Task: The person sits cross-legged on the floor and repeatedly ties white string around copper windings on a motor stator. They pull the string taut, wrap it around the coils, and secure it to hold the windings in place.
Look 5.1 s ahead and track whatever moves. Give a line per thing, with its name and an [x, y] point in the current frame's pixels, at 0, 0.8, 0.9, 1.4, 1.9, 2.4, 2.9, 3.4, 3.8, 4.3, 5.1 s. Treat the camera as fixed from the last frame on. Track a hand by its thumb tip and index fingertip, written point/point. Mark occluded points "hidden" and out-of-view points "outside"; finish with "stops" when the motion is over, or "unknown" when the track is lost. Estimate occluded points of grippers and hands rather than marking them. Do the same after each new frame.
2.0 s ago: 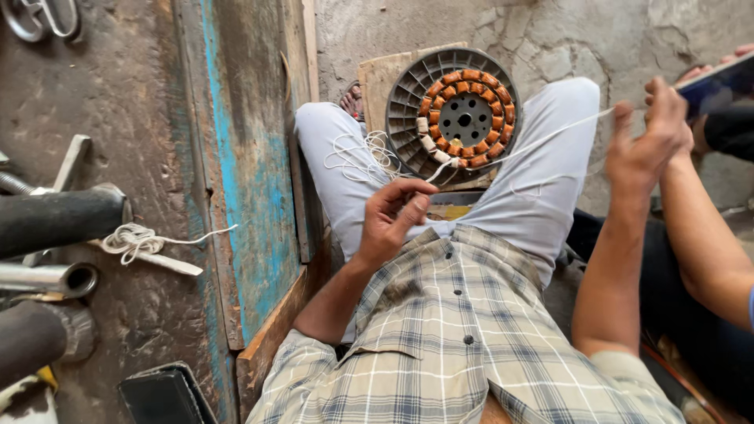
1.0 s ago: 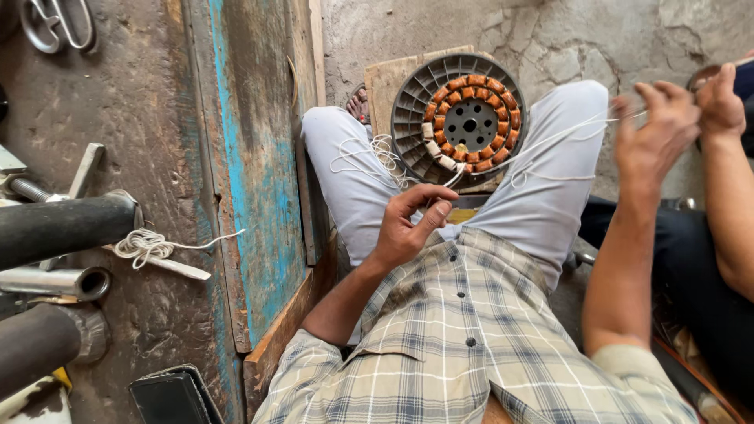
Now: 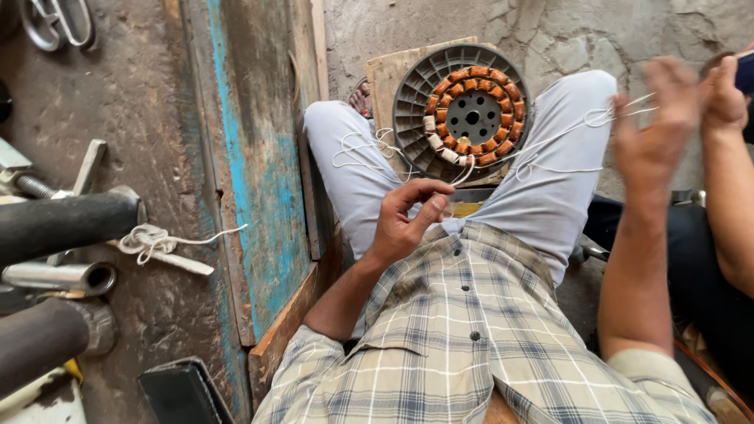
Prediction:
long white string: [524, 151] [523, 150] [530, 147] [534, 145] [541, 141] [545, 145] [553, 143] [546, 143] [461, 183] [494, 148] [482, 127]
left hand: [442, 202]/[451, 192] [450, 213]/[458, 203] [450, 211]/[459, 202] [450, 208]/[458, 199] [456, 209]/[465, 202] [452, 209]/[461, 202] [454, 208]/[463, 202] [451, 211]/[458, 203] [451, 218]/[462, 209] [444, 134]/[446, 109] [465, 172]/[456, 155]
right hand: [608, 106]/[628, 81] [630, 124]/[611, 126] [677, 81]/[671, 82] [645, 105]/[645, 98] [637, 98]/[646, 90] [682, 88]/[689, 74] [711, 78]/[702, 67] [714, 64]/[701, 67] [470, 195]/[474, 180] [477, 175]/[481, 174] [472, 147]/[478, 145]

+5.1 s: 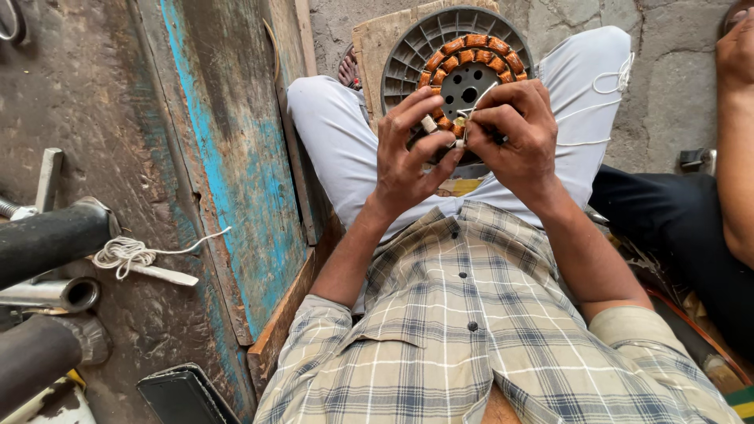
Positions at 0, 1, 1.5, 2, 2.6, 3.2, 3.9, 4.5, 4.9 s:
long white string: [481, 99] [567, 121] [491, 169] [468, 185] [471, 186] [460, 183] [454, 180] [540, 199] [466, 187]
left hand: [463, 150]/[453, 133] [470, 154]/[465, 141] [465, 153]/[462, 139] [466, 152]/[468, 137] [461, 155]/[462, 139] [461, 175]/[454, 146] [458, 172]/[458, 143] [467, 222]/[468, 192] [469, 233]/[473, 194]
right hand: [470, 122]/[477, 120] [733, 61]/[713, 57] [487, 186]/[485, 177] [477, 214]/[470, 217] [485, 201]/[470, 216] [459, 232]/[454, 228] [440, 235]/[438, 227] [609, 209]/[594, 202] [470, 220]/[475, 208]

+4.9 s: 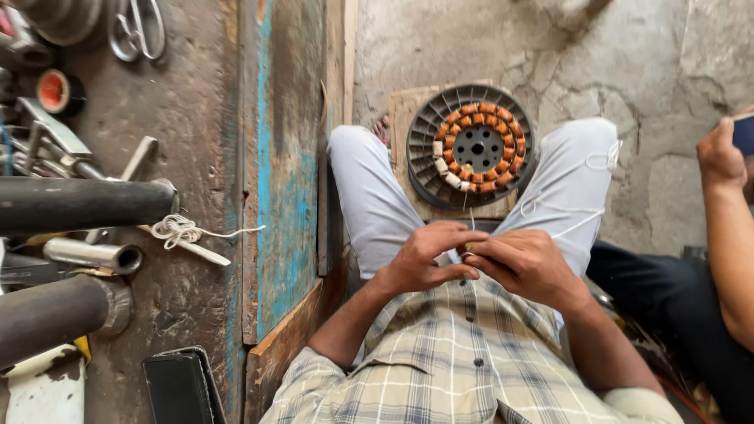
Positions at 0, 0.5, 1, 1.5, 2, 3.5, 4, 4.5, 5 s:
long white string: [472, 236] [504, 217] [485, 190] [476, 188] [464, 194] [455, 209] [417, 181] [427, 183] [433, 177]
left hand: [472, 279]/[479, 242] [428, 218]/[422, 190] [341, 180]/[347, 170] [344, 179]/[353, 185] [389, 186]/[397, 191] [446, 227]/[438, 195] [393, 190]/[376, 165] [343, 177]/[339, 169] [331, 161]/[335, 162]
right hand: [474, 267]/[479, 257] [518, 238]/[521, 228] [565, 207]/[570, 196] [558, 198]/[567, 191] [515, 210]/[522, 199] [469, 229]/[470, 217] [502, 212]/[511, 202] [531, 204]/[539, 197] [538, 197]/[546, 189]

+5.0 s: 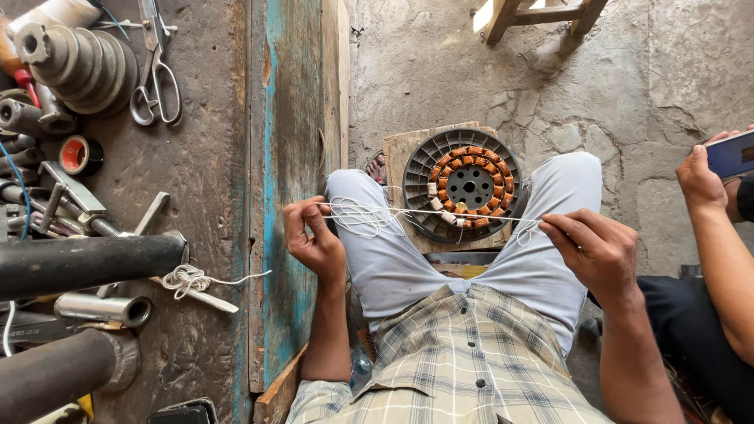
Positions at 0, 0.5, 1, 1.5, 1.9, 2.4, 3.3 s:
long white string: [430, 213] [431, 222] [466, 250] [482, 256] [461, 259] [407, 222] [400, 218]
left hand: [331, 203]/[335, 203] [338, 213]/[342, 212] [440, 251]/[443, 248] [471, 266]/[469, 261] [405, 285]/[413, 285] [489, 299]/[493, 281] [464, 262]/[466, 251]
right hand: [532, 227]/[539, 219] [523, 236]/[527, 227] [498, 257]/[500, 244] [500, 261]/[502, 248] [539, 237]/[539, 228] [551, 229]/[540, 215] [494, 249]/[495, 238]

